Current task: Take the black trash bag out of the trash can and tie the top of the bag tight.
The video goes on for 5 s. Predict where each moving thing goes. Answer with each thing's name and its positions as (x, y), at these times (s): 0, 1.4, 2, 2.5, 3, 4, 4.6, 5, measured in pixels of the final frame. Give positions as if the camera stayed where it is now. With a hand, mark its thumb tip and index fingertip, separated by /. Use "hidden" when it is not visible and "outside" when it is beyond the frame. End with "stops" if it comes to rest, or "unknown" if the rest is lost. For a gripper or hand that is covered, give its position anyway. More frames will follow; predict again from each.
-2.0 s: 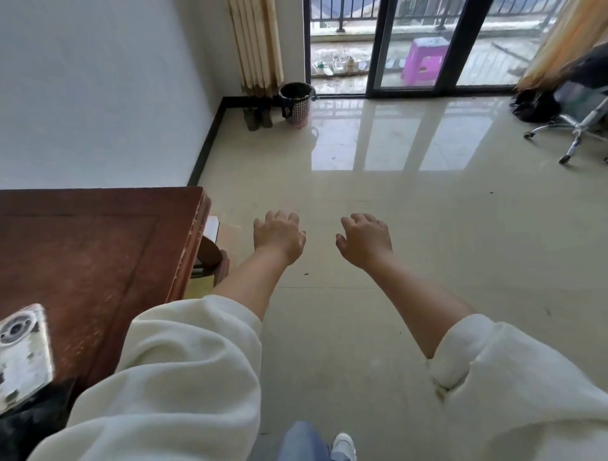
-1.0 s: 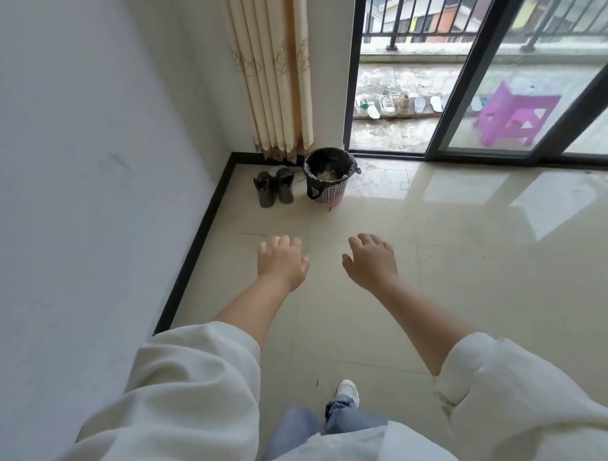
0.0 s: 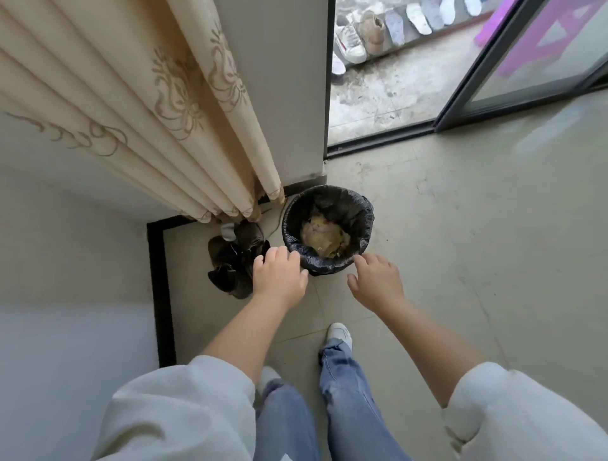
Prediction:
black plastic trash bag: (328, 229) (325, 233) (324, 234) (323, 232) (319, 230) (316, 232) (398, 239) (429, 304)
left hand: (304, 266)/(291, 258) (308, 240)/(305, 237) (306, 245)/(311, 248) (274, 236)/(281, 228) (279, 228)/(289, 220) (295, 182)/(302, 177) (449, 166)/(466, 158) (448, 248)/(458, 248)
right hand: (352, 271)/(356, 260) (336, 241)/(335, 245) (346, 262)/(345, 258) (367, 235)/(366, 232) (340, 238)/(332, 237) (348, 158)/(344, 166) (545, 199)/(528, 214) (499, 280)/(500, 279)

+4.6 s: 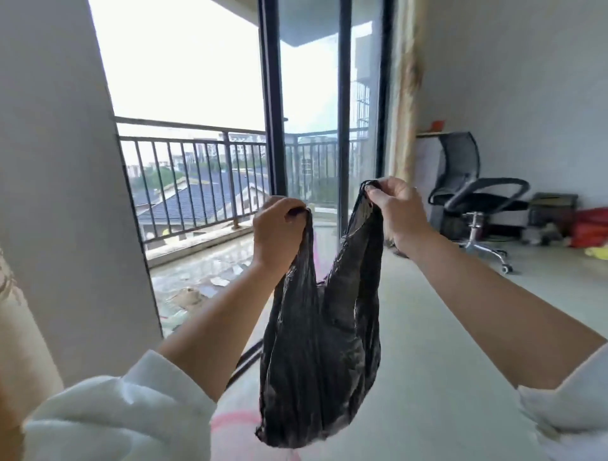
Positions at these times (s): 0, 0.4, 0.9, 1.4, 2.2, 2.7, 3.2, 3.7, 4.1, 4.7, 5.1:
black plastic trash bag: (318, 352) (434, 449) outside outside outside outside outside outside outside outside outside
left hand: (295, 213)/(300, 204) (369, 337)/(375, 331) outside/(400, 403) (438, 424)/(445, 432) (401, 413)/(413, 418) (409, 455)/(406, 452) (409, 416)/(426, 439) (410, 420)/(419, 436) (413, 432)/(426, 450) (431, 456)/outside (412, 445)/(417, 435)
right hand: (365, 190)/(366, 192) (429, 325)/(430, 328) (471, 403)/(478, 371) (511, 427)/(498, 428) (483, 412)/(474, 413) (444, 429)/(442, 438) outside (437, 434)/(437, 440) (426, 445)/(421, 455) outside outside

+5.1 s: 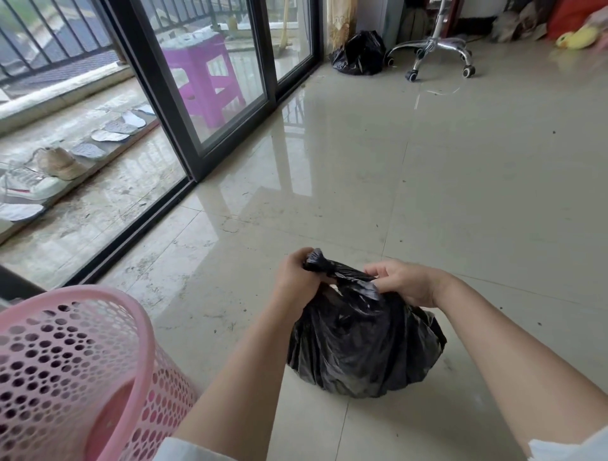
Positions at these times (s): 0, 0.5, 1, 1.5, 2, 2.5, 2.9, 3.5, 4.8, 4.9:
black plastic trash bag: (365, 340) (363, 354) (363, 359) (358, 359) (361, 345) (351, 354) (357, 352) (324, 343) (358, 355) (352, 344)
left hand: (323, 277)/(325, 266) (318, 265)/(315, 264) (308, 287)/(313, 277) (297, 266)/(303, 265) (252, 270)/(248, 293) (230, 296)/(237, 311) (296, 299)/(298, 312) (325, 284)/(316, 257) (323, 311)/(338, 306) (322, 307)/(331, 299)
right hand: (356, 300)/(349, 293) (359, 258)/(354, 270) (346, 276)/(336, 266) (382, 232)/(382, 235) (376, 267)/(392, 288) (377, 326)/(403, 331) (380, 318)/(397, 330) (402, 277)/(401, 282) (350, 306)/(367, 319) (356, 308)/(373, 330)

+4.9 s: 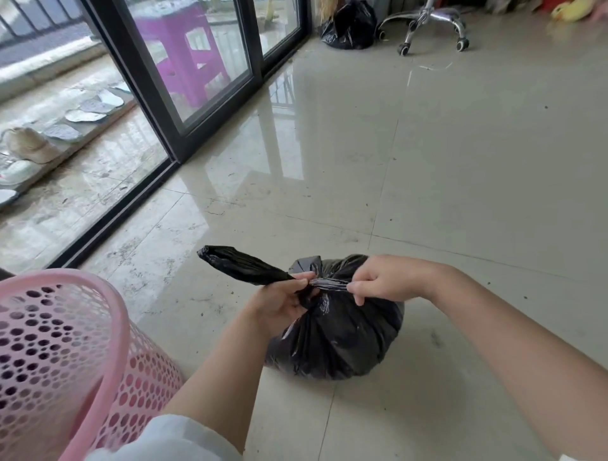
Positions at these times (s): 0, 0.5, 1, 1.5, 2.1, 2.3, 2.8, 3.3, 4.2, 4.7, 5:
black plastic trash bag: (338, 321) (349, 317) (358, 373) (363, 354) (353, 365) (355, 368) (355, 376) (348, 378) (337, 381) (341, 378) (347, 372)
left hand: (308, 286)/(317, 277) (325, 311)/(319, 299) (305, 295)/(313, 292) (312, 284)/(320, 279) (319, 307)/(320, 308) (319, 304)/(319, 301) (279, 320)/(301, 292) (307, 328)/(291, 317) (308, 308)/(293, 316) (286, 322)/(270, 329) (297, 336)/(298, 300)
right hand: (341, 284)/(359, 306) (367, 286)/(333, 249) (349, 309)/(355, 315) (357, 302)/(361, 304) (353, 276)/(340, 276) (340, 299)/(313, 291) (342, 317)/(314, 319) (340, 317)/(344, 316) (344, 324)/(358, 320) (359, 335)/(376, 341) (363, 322)/(373, 322)

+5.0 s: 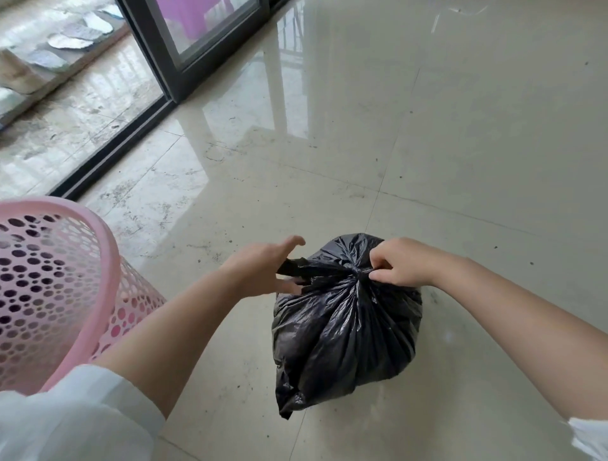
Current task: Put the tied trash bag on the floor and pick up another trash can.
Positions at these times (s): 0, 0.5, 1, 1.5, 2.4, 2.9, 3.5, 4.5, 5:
black plastic trash bag: (346, 321) (339, 327) outside hidden outside outside outside outside outside
left hand: (297, 283)/(300, 248) (367, 176)/(362, 186) unknown
right hand: (366, 274)/(376, 274) (443, 204)/(427, 197) unknown

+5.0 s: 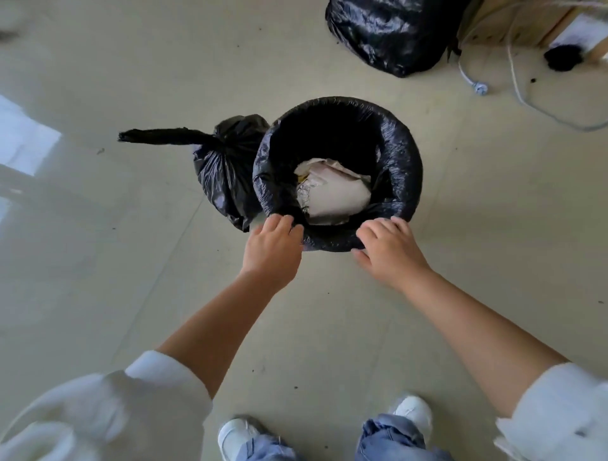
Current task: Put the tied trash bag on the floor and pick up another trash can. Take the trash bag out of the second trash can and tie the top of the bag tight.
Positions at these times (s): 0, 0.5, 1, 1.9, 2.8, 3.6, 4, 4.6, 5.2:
black plastic trash bag: (337, 174) (336, 182) (337, 165) (334, 170) (340, 170) (341, 149) (260, 111) (156, 278) (177, 281)
left hand: (299, 241)/(298, 222) (305, 241)/(304, 233) (318, 200)/(308, 191) (275, 216)/(284, 199) (245, 156)/(254, 128) outside unknown
right hand: (353, 246)/(361, 233) (354, 245)/(356, 245) (359, 185)/(364, 187) (379, 217)/(386, 213) (453, 145)/(445, 155) outside unknown

